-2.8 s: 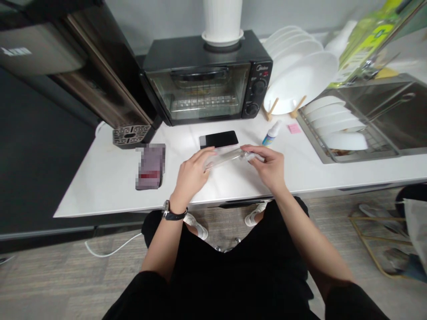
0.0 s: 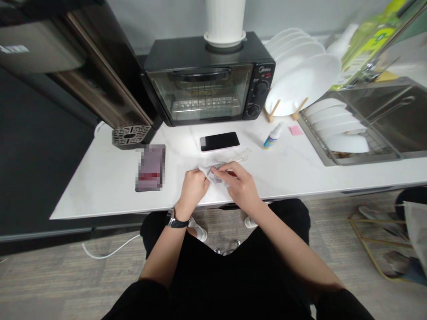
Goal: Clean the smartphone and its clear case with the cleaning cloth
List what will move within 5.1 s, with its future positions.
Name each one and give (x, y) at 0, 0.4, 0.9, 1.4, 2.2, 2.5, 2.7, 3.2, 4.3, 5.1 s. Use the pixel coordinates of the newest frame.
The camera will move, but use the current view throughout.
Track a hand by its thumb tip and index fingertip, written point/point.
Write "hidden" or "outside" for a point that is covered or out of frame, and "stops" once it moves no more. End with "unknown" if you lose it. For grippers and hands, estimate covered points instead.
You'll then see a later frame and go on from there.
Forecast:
light grey cleaning cloth: (213, 172) (220, 170) (226, 159) (214, 174) (246, 161) (225, 167) (239, 155) (217, 166) (239, 156) (247, 157)
left hand: (212, 176)/(214, 177) (213, 175)/(216, 176) (213, 175)/(221, 172) (213, 176)/(218, 179) (214, 175)/(220, 171) (213, 176)/(218, 175) (214, 174)/(222, 169) (213, 175)/(219, 177) (214, 175)/(220, 175) (215, 175)/(224, 170)
right hand: (232, 177)/(218, 168) (235, 174)/(224, 164) (238, 170)/(228, 162) (235, 177)/(222, 168) (250, 172)/(239, 158) (241, 176)/(229, 165) (249, 172)/(240, 157) (234, 181)/(221, 167) (242, 170)/(234, 161) (245, 169)/(236, 157)

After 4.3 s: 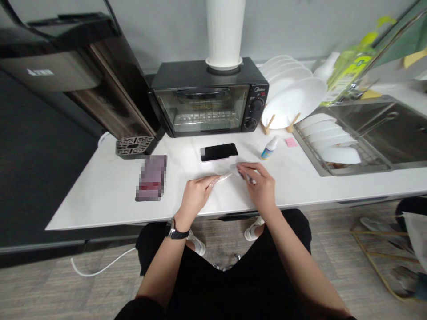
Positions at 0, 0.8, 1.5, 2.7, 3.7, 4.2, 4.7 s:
light grey cleaning cloth: (238, 167) (245, 168) (233, 168) (239, 172) (238, 167) (207, 184) (244, 167)
right hand: (240, 180)/(232, 172) (243, 179)/(234, 168) (238, 179)/(228, 169) (237, 181)/(227, 173) (242, 184)/(232, 169) (232, 193)/(220, 178) (242, 184)/(234, 167)

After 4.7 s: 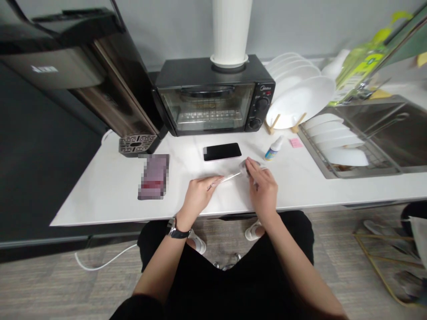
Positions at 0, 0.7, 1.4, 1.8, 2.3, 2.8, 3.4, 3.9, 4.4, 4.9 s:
light grey cleaning cloth: (248, 167) (219, 180) (220, 181) (246, 169) (221, 178) (232, 173) (250, 172) (217, 181) (215, 179) (252, 164)
right hand: (245, 185)/(237, 167) (239, 189)/(229, 172) (242, 187)/(232, 175) (247, 181)/(241, 170) (238, 186)/(228, 176) (242, 184)/(233, 172) (248, 184)/(239, 172) (237, 188)/(226, 175) (233, 190)/(224, 174) (244, 183)/(235, 166)

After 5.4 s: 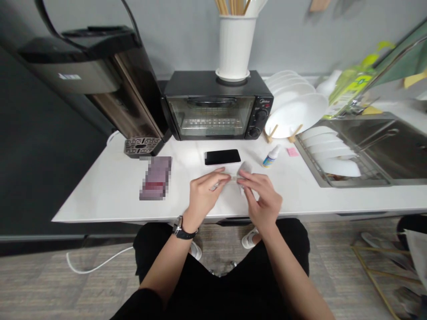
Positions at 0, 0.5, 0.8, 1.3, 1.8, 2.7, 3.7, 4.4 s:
clear phone case: (230, 181) (228, 178) (230, 174) (230, 176) (227, 173) (239, 182) (234, 188) (228, 184)
light grey cleaning cloth: (244, 172) (227, 178) (234, 173) (244, 169) (236, 167) (248, 182) (252, 185) (240, 179)
left hand: (227, 183)/(232, 179) (224, 181)/(231, 181) (226, 181)/(231, 181) (227, 182)/(231, 179) (224, 179)/(228, 181) (252, 196)/(222, 162) (237, 208)/(227, 180) (218, 202)/(217, 173)
right hand: (250, 187)/(244, 179) (235, 191)/(230, 183) (235, 191)/(230, 182) (239, 188)/(234, 180) (235, 189)/(228, 181) (244, 184)/(247, 174) (263, 188)/(253, 179) (237, 195)/(239, 176)

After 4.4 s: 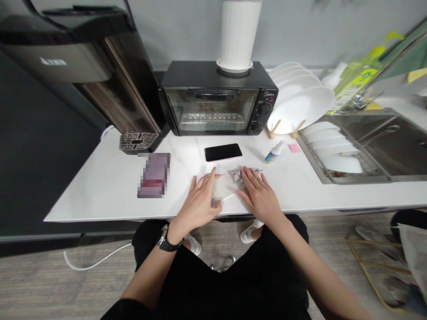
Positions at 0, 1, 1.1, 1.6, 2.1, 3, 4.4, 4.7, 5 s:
light grey cleaning cloth: (243, 176) (238, 171) (236, 174) (239, 181) (222, 180) (245, 173) (221, 179) (224, 180) (226, 183)
right hand: (240, 192)/(242, 172) (226, 191)/(235, 169) (220, 195)/(229, 172) (240, 200)/(233, 185) (215, 201)/(216, 180) (237, 187)/(237, 170) (217, 195)/(217, 177) (222, 196)/(220, 178) (237, 203)/(228, 188)

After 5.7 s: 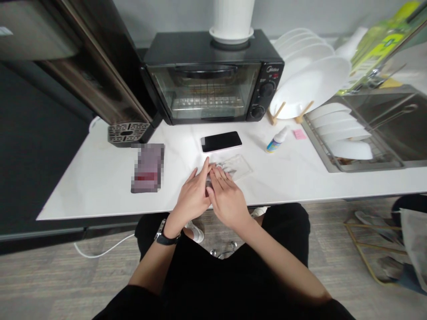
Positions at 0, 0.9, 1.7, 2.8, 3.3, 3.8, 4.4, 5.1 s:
light grey cleaning cloth: (218, 172) (239, 164) (235, 171) (237, 162) (211, 174) (241, 167) (212, 168) (244, 160)
left hand: (210, 191)/(211, 160) (221, 190)/(218, 159) (222, 191)/(213, 158) (219, 192)/(210, 159) (212, 190)/(208, 160) (221, 189)/(215, 157) (208, 190)/(209, 160) (220, 190)/(216, 160)
right hand: (211, 191)/(209, 171) (231, 178)/(233, 161) (243, 187)/(235, 171) (240, 171)/(229, 162) (212, 189)/(206, 172) (238, 192)/(234, 174) (210, 189)/(208, 170) (243, 183)/(240, 165)

